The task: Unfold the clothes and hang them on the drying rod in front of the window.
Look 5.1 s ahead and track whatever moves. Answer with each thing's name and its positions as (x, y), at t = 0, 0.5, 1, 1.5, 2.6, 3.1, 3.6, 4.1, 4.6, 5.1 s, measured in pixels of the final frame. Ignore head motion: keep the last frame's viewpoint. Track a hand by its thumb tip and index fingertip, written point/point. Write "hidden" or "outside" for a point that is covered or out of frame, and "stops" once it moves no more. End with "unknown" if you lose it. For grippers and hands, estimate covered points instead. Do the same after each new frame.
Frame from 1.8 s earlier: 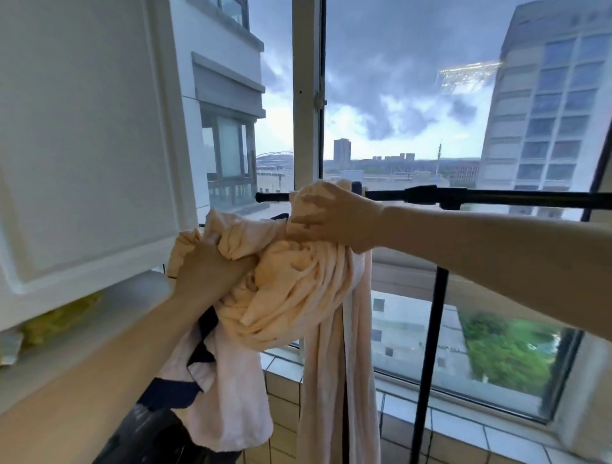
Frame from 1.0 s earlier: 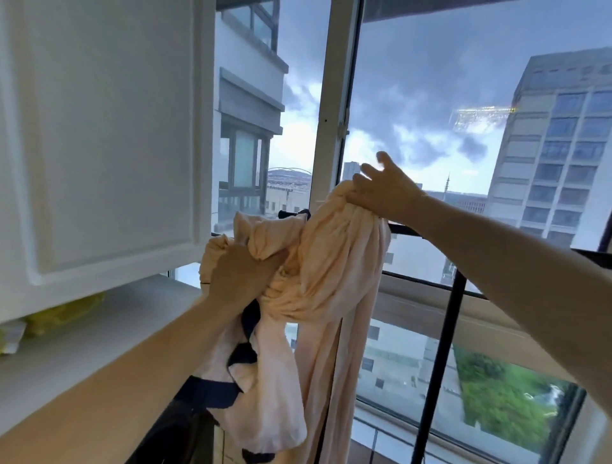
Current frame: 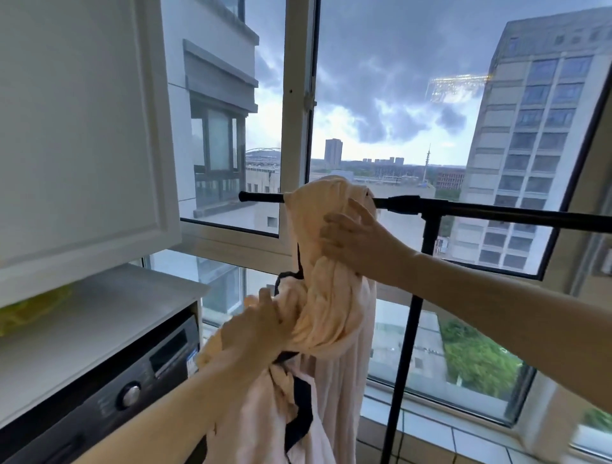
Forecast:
peach blanket with navy trim: (316, 335) (332, 341) (322, 325) (309, 323) (316, 319) (313, 285) (289, 282) (290, 288) (298, 277) (279, 281)
left hand: (294, 300)/(265, 289) (314, 244)/(305, 246) (313, 250)/(309, 247) (312, 252)/(314, 253) (322, 178)/(308, 172) (301, 188)/(298, 201) (293, 221)/(296, 214) (299, 216)/(294, 222) (263, 165)/(266, 168) (264, 216)/(275, 208)
right hand: (344, 257)/(330, 250) (350, 270)/(342, 275) (331, 248)/(364, 224) (324, 253)/(352, 252) (357, 186)/(369, 181) (343, 199)/(367, 181) (300, 203)/(307, 201) (306, 200)/(301, 183) (350, 169)/(350, 164) (270, 197)/(282, 200)

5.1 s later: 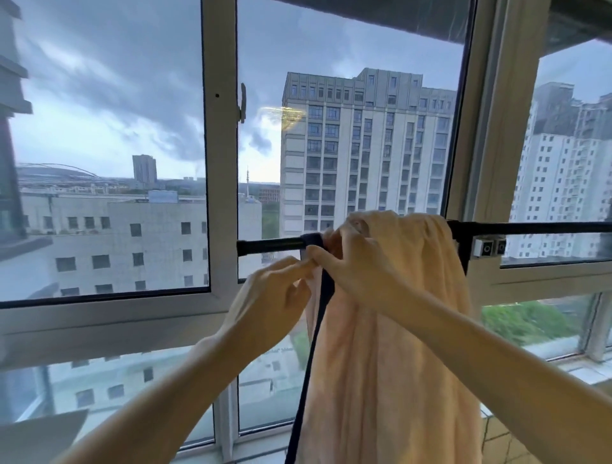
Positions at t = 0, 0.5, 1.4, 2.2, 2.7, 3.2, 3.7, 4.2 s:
peach blanket with navy trim: (392, 364) (389, 361) (357, 388) (377, 377) (368, 372) (358, 372) (376, 381) (374, 399)
left hand: (310, 274)/(326, 259) (317, 274)/(313, 277) (284, 300)/(275, 290) (249, 444)/(253, 438) (192, 399)/(198, 395) (205, 416)/(203, 413) (251, 445)/(255, 442) (266, 398)/(264, 380)
right hand: (308, 244)/(324, 246) (333, 234)/(325, 240) (280, 277)/(277, 253) (299, 439)/(300, 444) (289, 458)/outside outside outside outside

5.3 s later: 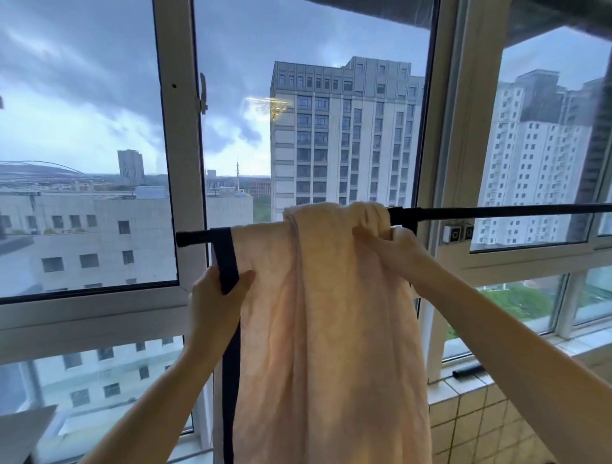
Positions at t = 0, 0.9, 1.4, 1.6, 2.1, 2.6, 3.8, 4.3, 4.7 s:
peach blanket with navy trim: (323, 344) (331, 365) (316, 367) (314, 365) (313, 354) (325, 335) (376, 337) (373, 340) (389, 349)
left hand: (249, 270)/(239, 277) (248, 289)/(245, 292) (234, 296)/(225, 298) (230, 273)/(209, 258) (249, 253)/(252, 240) (277, 244)/(267, 230) (346, 244)/(335, 220) (324, 226)/(317, 220) (299, 251)/(308, 217)
right hand: (356, 226)/(367, 249) (401, 251)/(410, 277) (386, 285)/(396, 305) (364, 260)/(383, 236) (284, 243)/(291, 210) (335, 207)/(319, 194) (397, 214)/(403, 197) (442, 210)/(422, 203) (426, 238)/(416, 211)

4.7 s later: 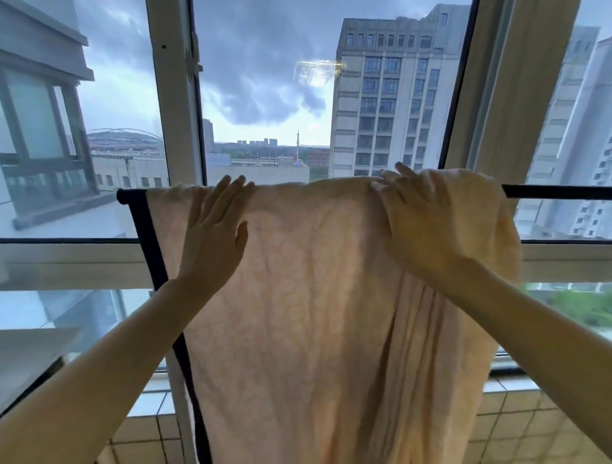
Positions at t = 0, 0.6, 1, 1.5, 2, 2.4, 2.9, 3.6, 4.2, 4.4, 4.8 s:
peach blanket with navy trim: (330, 330) (325, 329) (313, 311) (309, 315) (320, 314) (324, 320) (308, 312) (319, 314) (323, 333) (343, 338) (343, 338)
left hand: (241, 218)/(248, 183) (188, 326)/(153, 307) (195, 367)/(189, 368) (171, 389)/(167, 407) (170, 377)/(174, 376) (187, 373)/(185, 374) (168, 387)/(182, 388) (163, 393)/(170, 391) (143, 324)/(153, 309) (172, 296)/(176, 278) (288, 234)/(293, 220)
right hand: (386, 216)/(379, 184) (269, 325)/(288, 326) (303, 360)/(321, 374) (286, 393)/(299, 414) (292, 400)/(300, 425) (246, 402)/(260, 434) (155, 370)/(172, 379) (172, 382)/(175, 397) (196, 352)/(202, 355) (239, 319)/(241, 315) (360, 267)/(357, 269)

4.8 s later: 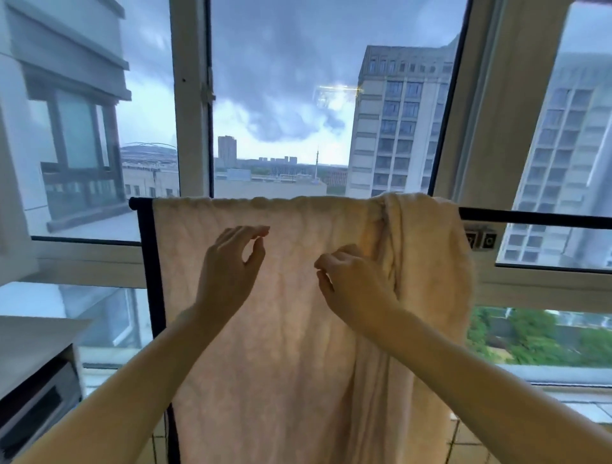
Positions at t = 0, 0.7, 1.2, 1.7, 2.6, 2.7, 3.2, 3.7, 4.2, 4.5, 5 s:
peach blanket with navy trim: (311, 335) (311, 297) (326, 292) (329, 295) (349, 285) (352, 285) (388, 295) (405, 296) (400, 293) (400, 296) (398, 298)
left hand: (260, 240)/(266, 228) (281, 200)/(279, 196) (288, 190)/(288, 193) (325, 191)/(331, 187) (390, 186)/(388, 190) (386, 182)/(384, 187) (407, 198)/(415, 186) (429, 192)/(430, 194) (379, 189)/(379, 190) (460, 202)/(458, 197) (453, 194)/(452, 196)
right hand: (320, 271)/(319, 274) (366, 198)/(358, 202) (388, 188)/(389, 194) (408, 193)/(407, 198) (461, 174)/(458, 181) (473, 166)/(468, 175) (527, 180)/(517, 186) (538, 170)/(530, 175) (553, 176)/(544, 183) (527, 196)/(526, 201) (497, 194)/(495, 197)

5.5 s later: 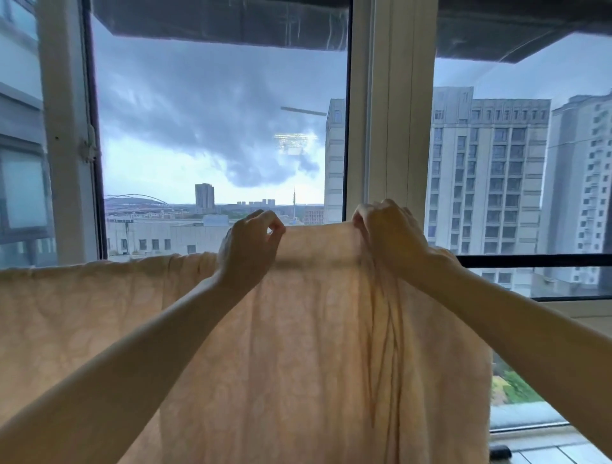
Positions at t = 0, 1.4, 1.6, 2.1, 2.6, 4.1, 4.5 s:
peach blanket with navy trim: (263, 359) (346, 401) (343, 414) (339, 398) (336, 381) (361, 368) (355, 372)
left hand: (282, 225)/(280, 230) (375, 264)/(364, 288) (393, 296)/(386, 318) (393, 234)/(392, 248) (360, 254)/(363, 255) (366, 238)/(366, 243) (403, 257)/(401, 258)
right hand: (365, 223)/(358, 222) (444, 281)/(450, 248) (452, 282)/(442, 255) (459, 223)/(456, 226) (399, 275)/(396, 240) (443, 233)/(445, 241) (430, 238)/(431, 245)

